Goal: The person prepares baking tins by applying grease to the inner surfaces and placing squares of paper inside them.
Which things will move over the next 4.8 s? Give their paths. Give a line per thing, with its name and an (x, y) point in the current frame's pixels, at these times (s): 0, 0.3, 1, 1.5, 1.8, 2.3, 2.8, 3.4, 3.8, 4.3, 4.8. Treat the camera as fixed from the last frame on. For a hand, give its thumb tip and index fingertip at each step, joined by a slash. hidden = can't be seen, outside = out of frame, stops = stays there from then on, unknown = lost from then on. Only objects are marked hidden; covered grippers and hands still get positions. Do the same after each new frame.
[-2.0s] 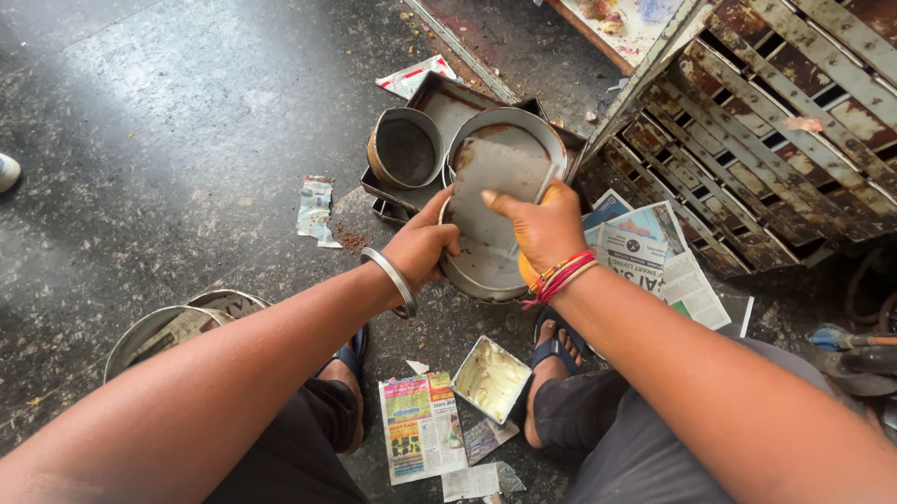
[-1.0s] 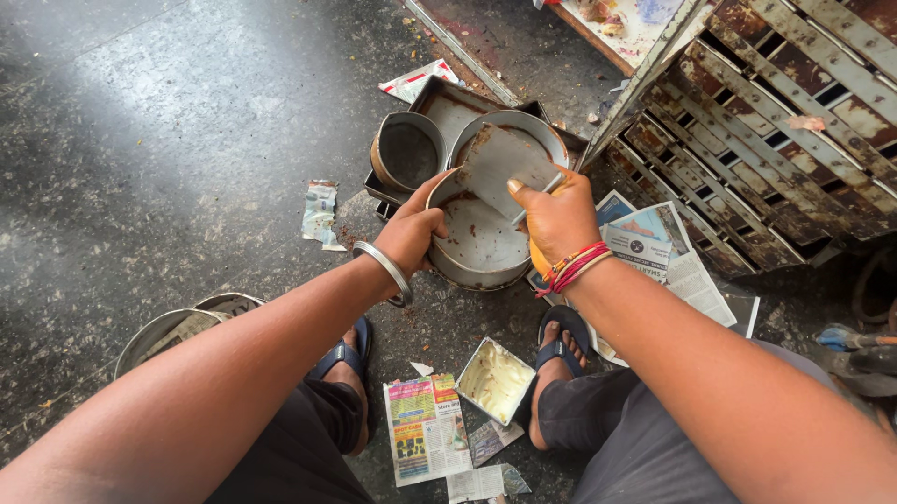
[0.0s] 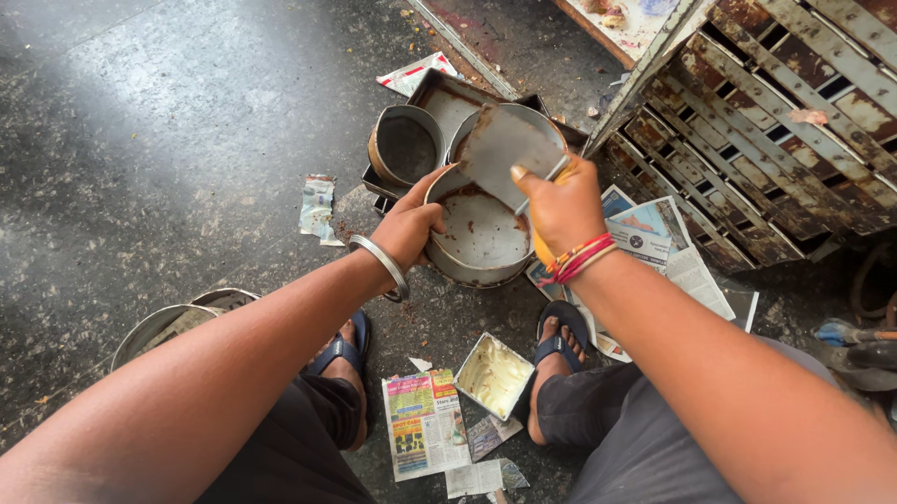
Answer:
flat metal scraper: (507, 157) (499, 162) (509, 151) (499, 160) (503, 156) (490, 182) (507, 159) (493, 170) (503, 163) (473, 180) (492, 159)
left hand: (437, 222)/(450, 166) (436, 222)/(448, 170) (432, 219)/(448, 167) (431, 213)/(443, 163) (436, 216)/(446, 168) (441, 219)/(455, 180) (447, 235)/(449, 172) (438, 238)/(446, 171) (443, 239)/(452, 171) (439, 240)/(460, 185) (443, 236)/(443, 159)
right hand: (513, 171)/(515, 159) (502, 172)/(503, 158) (505, 161)/(500, 152) (500, 161)/(496, 151) (504, 157)/(500, 155) (504, 166)/(502, 152) (510, 155)/(508, 140) (510, 160)/(503, 140) (508, 158)/(501, 146) (494, 166)/(486, 144) (514, 153)/(505, 137)

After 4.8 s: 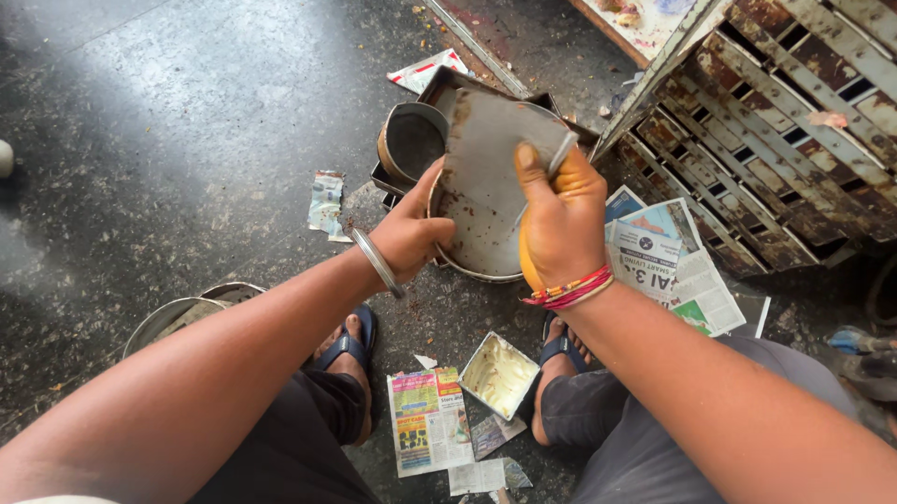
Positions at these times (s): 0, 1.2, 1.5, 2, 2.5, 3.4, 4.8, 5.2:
flat metal scraper: (505, 157) (487, 172) (535, 140) (519, 152) (529, 141) (520, 141) (525, 143) (493, 160)
left hand: (452, 233)/(454, 156) (453, 238)/(475, 178) (458, 238)/(470, 157) (471, 234)/(465, 150) (480, 231)/(466, 157) (472, 233)/(462, 166) (475, 236)/(461, 165) (463, 246)/(460, 155)
right hand: (527, 151)/(519, 134) (510, 154)/(503, 139) (549, 136)/(540, 127) (542, 144)/(533, 131) (543, 138)/(533, 128) (530, 142)/(521, 131) (543, 138)/(537, 123) (516, 146)/(510, 126)

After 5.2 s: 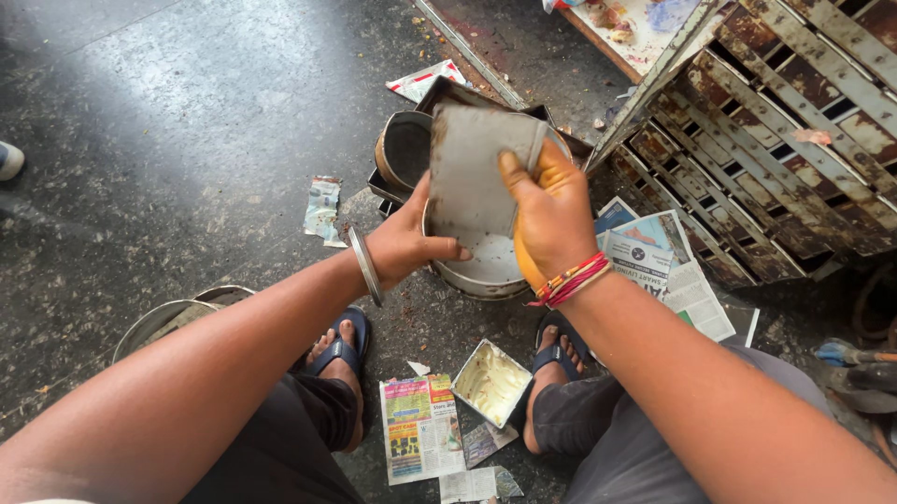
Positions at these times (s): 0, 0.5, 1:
round metal baking tin: (481, 238) (477, 243) (426, 228)
flat metal scraper: (485, 169) (506, 149) (544, 159)
left hand: (456, 253)/(453, 164) (447, 252)/(457, 182) (423, 216)/(424, 125)
right hand: (508, 156)/(501, 136) (514, 152)/(505, 134) (561, 131)/(553, 124)

